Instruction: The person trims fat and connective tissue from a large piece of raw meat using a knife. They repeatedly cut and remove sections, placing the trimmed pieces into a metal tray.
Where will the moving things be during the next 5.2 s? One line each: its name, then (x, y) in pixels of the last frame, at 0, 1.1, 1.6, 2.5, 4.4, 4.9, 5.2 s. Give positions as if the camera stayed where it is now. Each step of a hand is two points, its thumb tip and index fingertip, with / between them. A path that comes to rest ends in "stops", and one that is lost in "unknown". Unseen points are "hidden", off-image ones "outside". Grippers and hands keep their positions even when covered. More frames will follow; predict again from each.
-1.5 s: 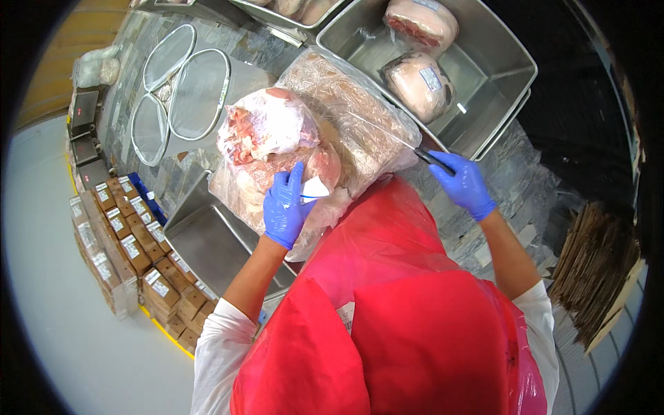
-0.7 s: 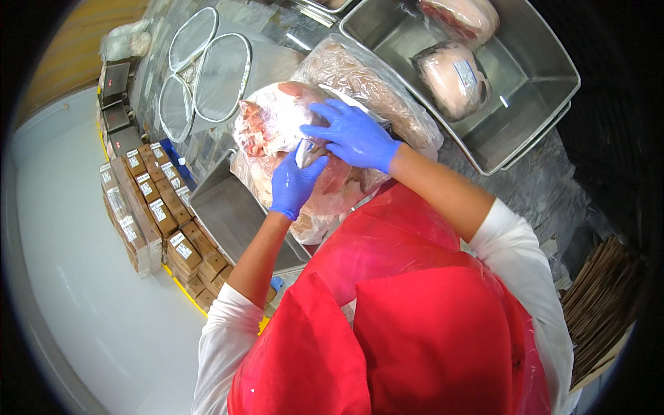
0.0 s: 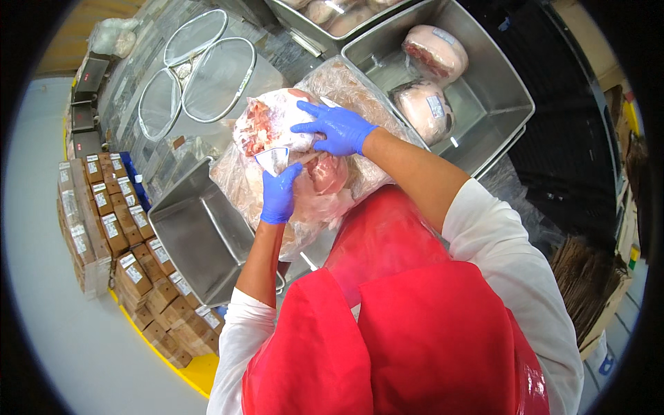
long black-handled knife: (334, 105) hidden (378, 116) (369, 134) (378, 173) (380, 157) (383, 150)
crumpled clear plastic meat wrapper: (309, 199) (309, 199) (309, 199) (303, 193) (312, 180) stops
white paper label: (273, 160) (269, 143) (260, 146) (274, 117) (269, 108) (262, 124) (262, 117)
left hand: (298, 165)/(292, 150) (296, 136)/(295, 147) (283, 147)/(281, 139) (277, 139)/(260, 116) (278, 133)/(258, 113) (269, 147)/(261, 131) (267, 140)/(259, 124)
right hand: (315, 143)/(293, 129) (319, 146)/(296, 115) (321, 152)/(305, 120) (395, 164)/(400, 154) (409, 211)/(401, 184) (404, 190)/(394, 166) (416, 185)/(405, 159)

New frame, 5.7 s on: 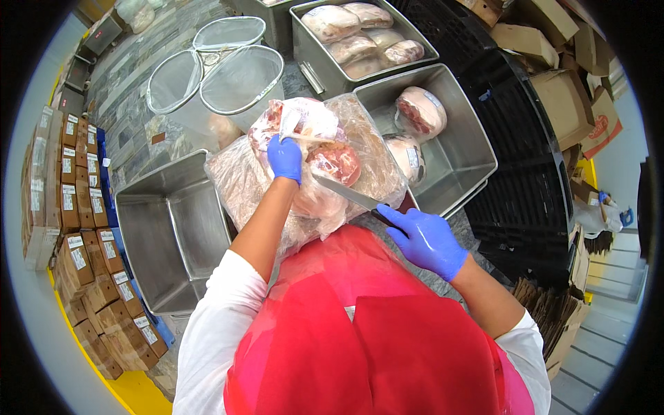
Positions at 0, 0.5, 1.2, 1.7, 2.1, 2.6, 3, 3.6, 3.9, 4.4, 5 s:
long black-handled knife: (360, 199) (375, 159) (371, 173) (365, 181) (376, 193) (394, 201) (394, 199) (400, 171) (382, 163) (364, 173) (364, 173)
crumpled clear plastic meat wrapper: (311, 192) (309, 186) (314, 188) (310, 184) (310, 182) (295, 185) (262, 207) (294, 227) (297, 226) (291, 230) (296, 231)
white paper label: (289, 121) (303, 111) (305, 116) (286, 108) (251, 125) (225, 130) (184, 177) (277, 198) (273, 195) (271, 200) (280, 207)
left hand: (288, 135)/(290, 134) (292, 124)/(293, 107) (295, 130)/(291, 112) (280, 124)/(275, 112) (254, 135)/(269, 135) (227, 141)/(238, 144) (178, 188)/(190, 181) (300, 222)/(286, 205) (294, 218)/(283, 214) (282, 226)/(262, 203) (289, 230)/(284, 216)
right hand: (393, 232)/(386, 209) (414, 185)/(405, 171) (400, 213)/(395, 187) (386, 221)/(382, 198) (398, 232)/(397, 208) (423, 237)/(420, 215) (421, 236)/(417, 213) (413, 207)/(418, 187) (392, 193)/(401, 176) (321, 221)/(319, 216) (313, 227)/(319, 227)

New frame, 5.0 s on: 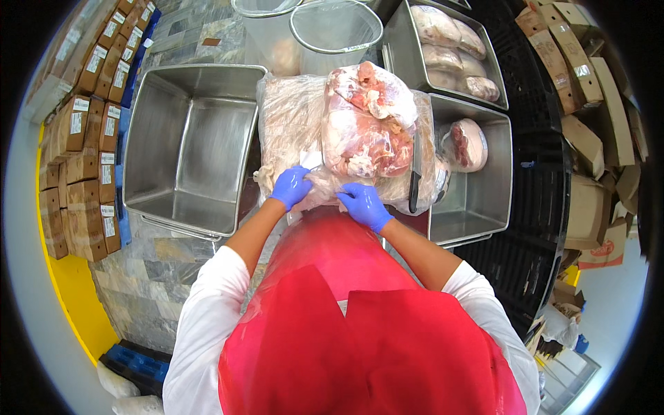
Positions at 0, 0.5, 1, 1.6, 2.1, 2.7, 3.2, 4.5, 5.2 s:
large raw pork leg: (369, 121) (369, 121) (364, 123) (363, 129) (363, 124) (366, 123) (365, 123) (367, 125) (354, 127)
crumpled clear plastic meat wrapper: (316, 190) (307, 190) (320, 198) (322, 206) (332, 207) (331, 206) (327, 205) (306, 205) (269, 188)
left hand: (308, 185)/(309, 170) (310, 180)/(305, 149) (316, 176)/(304, 169) (312, 177)/(309, 176) (321, 174)/(317, 176) (320, 175)/(318, 175) (317, 175)/(317, 174) (300, 197)/(301, 190) (257, 180)/(261, 173)
right hand: (339, 194)/(343, 197) (316, 192)/(314, 184) (396, 117)/(411, 101) (409, 97)/(394, 91) (373, 102)/(373, 95) (384, 97)/(387, 99) (378, 97)/(379, 96) (387, 158)/(396, 132) (366, 160)/(375, 138)

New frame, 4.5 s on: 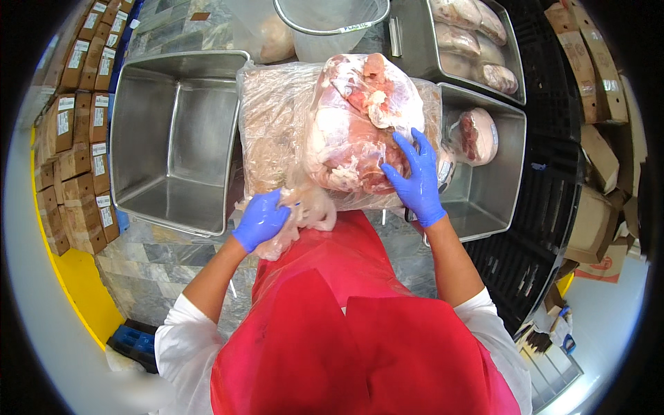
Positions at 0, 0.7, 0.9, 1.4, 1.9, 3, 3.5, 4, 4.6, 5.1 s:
large raw pork leg: (364, 123) (350, 126) (345, 125) (352, 125) (345, 132) (384, 155) (365, 131) (397, 144) (389, 141) (381, 142)
crumpled clear plastic meat wrapper: (293, 215) (253, 197) (267, 174) (282, 172) (271, 191) (373, 119) (298, 153) (343, 192) (319, 149) (301, 113)
left hand: (287, 207)/(289, 196) (239, 190)/(243, 179) (247, 153)/(255, 142) (247, 131)/(265, 123) (244, 147)/(262, 139) (353, 72)/(359, 58) (282, 104)/(299, 105) (352, 154)/(355, 149) (336, 113)/(340, 111) (299, 69)/(304, 68)
right hand: (385, 167)/(397, 137) (359, 170)/(371, 145) (357, 172)/(369, 145) (377, 168)/(388, 144) (369, 171)/(384, 143) (404, 171)/(395, 157) (390, 150)/(372, 149) (391, 168)/(435, 130) (395, 174)/(432, 125) (391, 182)/(417, 127)

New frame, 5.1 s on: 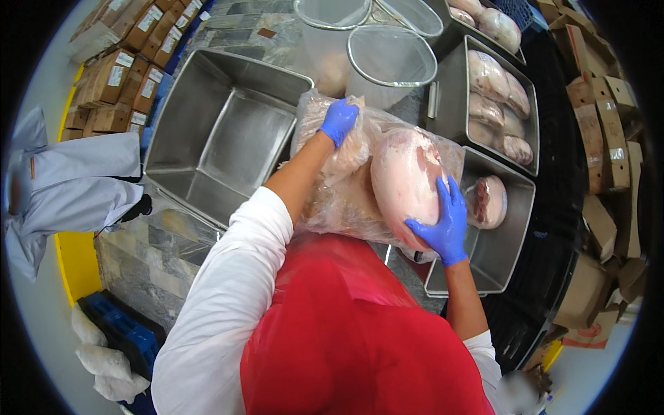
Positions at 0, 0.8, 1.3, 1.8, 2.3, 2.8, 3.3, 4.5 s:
large raw pork leg: (410, 187) (391, 170) (396, 164) (394, 161) (388, 166) (381, 165) (381, 170) (384, 164)
crumpled clear plastic meat wrapper: (347, 147) (316, 193) (338, 181) (340, 195) (338, 201) (336, 210) (332, 217) (345, 213)
left hand: (355, 110)/(359, 110) (321, 161)/(323, 145) (354, 167)/(355, 147) (358, 178)/(364, 176) (345, 169)/(349, 172) (336, 180)/(344, 181) (340, 190)/(343, 184) (348, 170)/(356, 172)
right hand: (411, 221)/(442, 179) (373, 181)/(397, 131) (383, 195)/(414, 149) (396, 184)/(416, 130) (366, 164)/(371, 123) (361, 171)/(366, 130) (360, 175)/(365, 134) (363, 171)/(367, 132)

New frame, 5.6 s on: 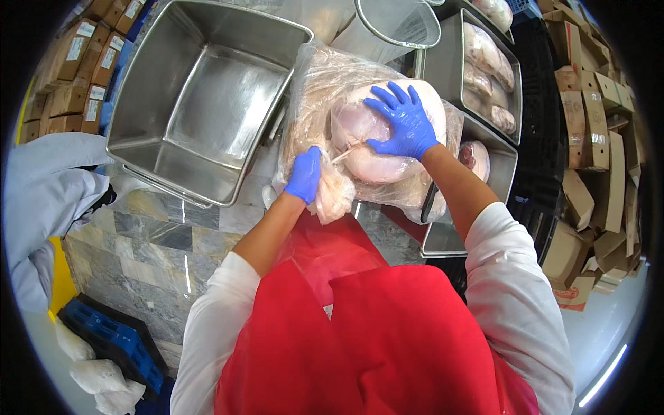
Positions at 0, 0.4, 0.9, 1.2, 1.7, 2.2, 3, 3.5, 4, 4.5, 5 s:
long black-handled knife: (430, 197) (439, 180) (440, 181) (439, 193) (408, 169) (419, 173) (426, 182) (418, 187) (400, 163) (415, 137) (401, 172)
crumpled clear plastic meat wrapper: (330, 192) (320, 185) (316, 189) (323, 185) (345, 187) (344, 188) (340, 188) (344, 191) (350, 192) (334, 190) (342, 193)
left hand: (317, 147)/(325, 156) (327, 148)/(332, 145) (332, 159)/(331, 159) (346, 158)/(344, 156) (359, 160)/(364, 156) (358, 161)/(363, 156) (347, 157)/(354, 153) (357, 163)/(363, 154) (360, 163)/(366, 158) (347, 160)/(350, 158) (356, 161)/(362, 158)
right hand: (372, 139)/(368, 101) (437, 153)/(450, 148) (437, 208)/(443, 205) (463, 240)/(471, 217) (452, 219)/(440, 188) (446, 216)/(438, 190) (459, 228)/(453, 200) (447, 235)/(444, 208) (431, 181)/(426, 165) (459, 127)/(447, 120) (435, 203)/(428, 185)

